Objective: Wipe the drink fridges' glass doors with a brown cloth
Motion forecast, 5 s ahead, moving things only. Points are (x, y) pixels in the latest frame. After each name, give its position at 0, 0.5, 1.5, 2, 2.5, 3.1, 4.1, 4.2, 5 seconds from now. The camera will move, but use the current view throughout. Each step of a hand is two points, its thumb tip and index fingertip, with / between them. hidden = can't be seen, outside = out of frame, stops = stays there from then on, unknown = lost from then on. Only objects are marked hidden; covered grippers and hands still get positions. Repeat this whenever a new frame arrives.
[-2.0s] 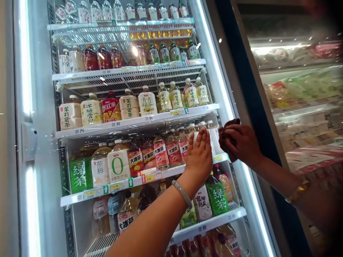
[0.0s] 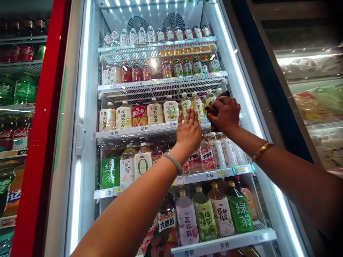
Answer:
brown cloth: (215, 109) (196, 111) (165, 117) (152, 119) (140, 122) (132, 133) (132, 140) (134, 130) (114, 135)
left hand: (198, 126)/(196, 111) (183, 128)/(180, 113) (159, 131)/(157, 116) (148, 136)/(147, 121) (136, 139)/(136, 124) (129, 142)/(128, 127) (118, 146)/(115, 132) (120, 146)/(117, 132) (114, 147)/(115, 131)
right hand: (209, 114)/(211, 111) (191, 116)/(192, 113) (160, 120)/(162, 117) (147, 122)/(149, 119) (136, 127)/(137, 123) (127, 144)/(125, 134) (130, 146)/(125, 141) (130, 141)/(127, 133) (117, 146)/(107, 140)

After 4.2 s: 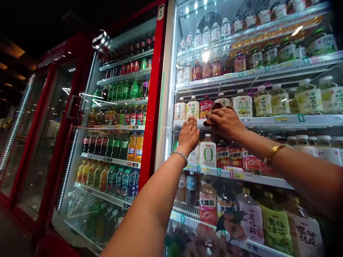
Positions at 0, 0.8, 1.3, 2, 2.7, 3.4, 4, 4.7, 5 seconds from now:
brown cloth: (213, 119) (198, 121) (196, 106) (193, 86) (217, 75) (237, 71) (267, 59) (287, 51) (307, 47)
left hand: (197, 130)/(195, 119) (194, 130)/(194, 119) (189, 119)/(190, 102) (181, 99)/(183, 87) (193, 94)/(192, 78) (223, 90)/(221, 73) (245, 78)/(247, 57) (265, 76)/(266, 55) (275, 73)/(277, 52)
right hand: (210, 127)/(206, 121) (200, 130)/(192, 125) (196, 114)/(191, 113) (190, 89)/(185, 85) (211, 79)/(208, 77) (232, 74)/(229, 71) (256, 65)/(257, 61) (277, 59)/(278, 54) (295, 54)/(295, 51)

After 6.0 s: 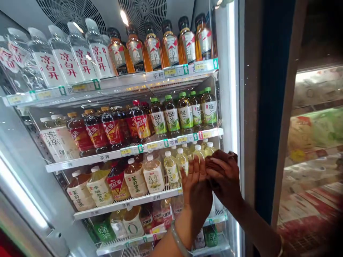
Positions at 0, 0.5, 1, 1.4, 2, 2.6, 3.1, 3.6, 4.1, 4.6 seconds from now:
brown cloth: (221, 164) (215, 136) (207, 109) (201, 108) (205, 103) (181, 117) (160, 118) (120, 133) (84, 139) (46, 144)
left hand: (203, 173)/(202, 157) (197, 154)/(197, 136) (187, 135)/(186, 113) (179, 132)/(176, 108) (169, 130)/(168, 106) (156, 133)/(152, 110) (128, 135)/(118, 112) (103, 141)/(87, 118) (76, 145)/(58, 122) (41, 151)/(15, 127)
right hand: (212, 172)/(208, 169) (208, 150)/(203, 146) (201, 126)/(195, 123) (195, 124)/(189, 121) (194, 117)/(193, 110) (173, 127)/(166, 113) (153, 127)/(147, 114) (120, 135)/(109, 126) (84, 143)/(73, 135) (46, 151)/(35, 145)

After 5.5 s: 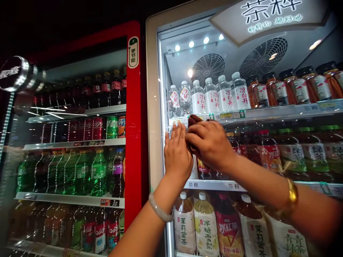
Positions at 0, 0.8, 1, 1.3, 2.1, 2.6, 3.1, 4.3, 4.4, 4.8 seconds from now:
brown cloth: (194, 132) (210, 103) (207, 96) (236, 102) (300, 78) (332, 80) outside outside outside outside
left hand: (185, 142)/(186, 124) (192, 114)/(188, 98) (196, 108)/(193, 90) (217, 103)/(219, 84) (262, 92)/(263, 71) (305, 88)/(304, 67) outside outside outside outside
right hand: (190, 140)/(187, 136) (205, 108)/(202, 105) (202, 100)/(198, 97) (226, 107)/(222, 99) (285, 79)/(281, 73) (323, 77)/(315, 71) outside unknown

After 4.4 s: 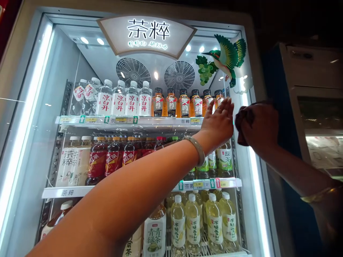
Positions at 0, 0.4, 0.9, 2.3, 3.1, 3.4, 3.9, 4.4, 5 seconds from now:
brown cloth: (244, 123) (249, 131) (239, 142) (199, 154) (155, 187) (156, 185) (95, 202) (34, 231) (9, 232)
left hand: (226, 117)/(232, 103) (222, 126)/(227, 110) (223, 141)/(227, 122) (183, 167)/(188, 146) (141, 181)/(144, 159) (118, 185)/(119, 161) (72, 201)/(69, 175) (27, 221)/(16, 196) outside
right hand: (238, 117)/(237, 112) (244, 123)/(244, 118) (235, 136)/(235, 130) (193, 158)/(193, 151) (151, 186)/(151, 177) (146, 179)/(151, 171) (91, 197)/(90, 188) (36, 225)/(36, 215) outside

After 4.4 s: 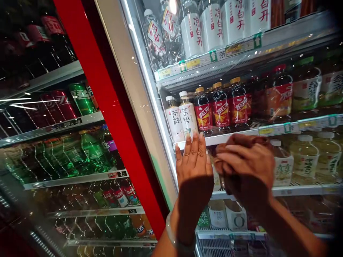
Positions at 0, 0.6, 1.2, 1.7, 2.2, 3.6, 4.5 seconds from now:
brown cloth: (233, 161) (202, 163) (146, 95) (101, 47) (114, 41) (185, 214) (180, 203)
left hand: (202, 157)/(202, 136) (179, 165)/(174, 147) (150, 136)/(144, 112) (121, 105)/(119, 87) (115, 98)/(112, 72) (178, 232)/(180, 209) (172, 214)/(167, 191)
right hand: (222, 157)/(221, 150) (194, 178)/(184, 174) (145, 119)/(141, 115) (100, 62)/(106, 58) (101, 38)/(111, 29) (181, 213)/(172, 210) (175, 207)/(168, 199)

